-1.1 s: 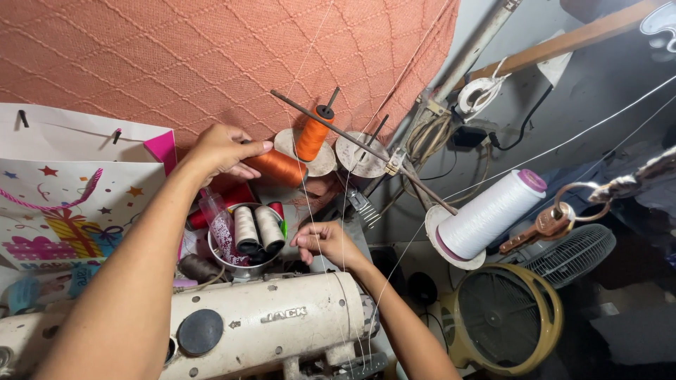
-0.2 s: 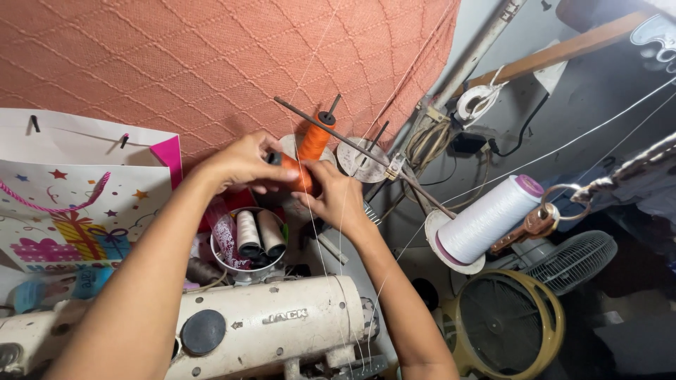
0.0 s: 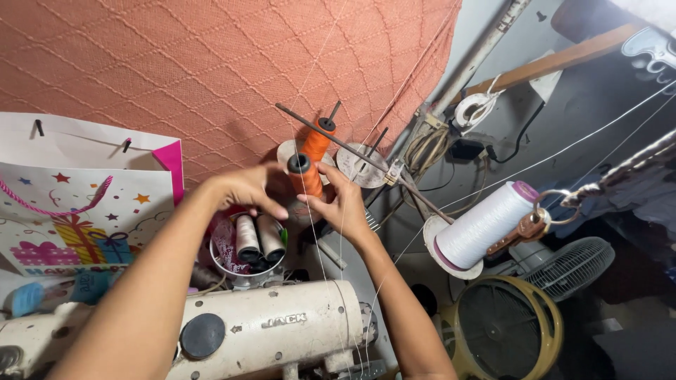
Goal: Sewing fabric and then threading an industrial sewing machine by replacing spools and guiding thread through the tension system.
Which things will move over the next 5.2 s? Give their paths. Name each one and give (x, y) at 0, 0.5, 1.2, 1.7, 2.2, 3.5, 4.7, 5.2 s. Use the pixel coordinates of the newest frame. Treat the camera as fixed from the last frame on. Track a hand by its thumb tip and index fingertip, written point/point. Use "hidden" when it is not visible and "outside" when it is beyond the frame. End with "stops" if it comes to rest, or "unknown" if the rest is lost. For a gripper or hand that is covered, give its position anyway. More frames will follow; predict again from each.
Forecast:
dark orange thread spool: (305, 177) (339, 205) (382, 134) (370, 146) stops
left hand: (296, 218)/(293, 171) (306, 193)/(310, 199) (319, 182)/(323, 183) (316, 185)/(321, 188) (322, 172)/(324, 172) (264, 154)/(267, 151) (373, 110)/(372, 108) (371, 90)/(362, 87)
right hand: (299, 198)/(310, 163) (341, 207)/(348, 188) (370, 137)/(395, 119) (353, 156)/(384, 141) (334, 189)/(330, 186) (384, 106)/(386, 111) (391, 97)/(391, 95) (390, 97)/(385, 99)

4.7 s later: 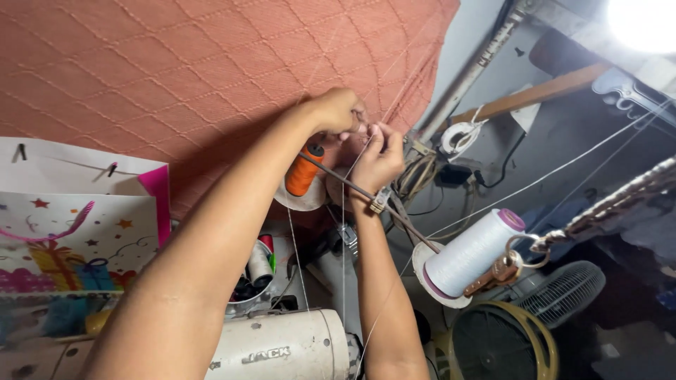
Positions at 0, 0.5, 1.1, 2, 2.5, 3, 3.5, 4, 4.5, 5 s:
left hand: (361, 136)/(360, 134) (359, 117)/(350, 115) (378, 116)/(375, 120) (387, 116)/(382, 112) (400, 108)/(397, 109) (407, 119)/(409, 118) (395, 103)/(404, 95) (395, 105)/(392, 90) (407, 109)/(402, 108) (397, 106)/(396, 109)
right hand: (378, 125)/(378, 123) (377, 124)/(373, 127) (430, 211)/(428, 208) (387, 128)/(386, 126) (407, 123)/(405, 124) (413, 119)/(416, 125) (417, 114)/(419, 122) (406, 120)/(402, 122) (412, 117)/(418, 116) (409, 139)/(421, 136)

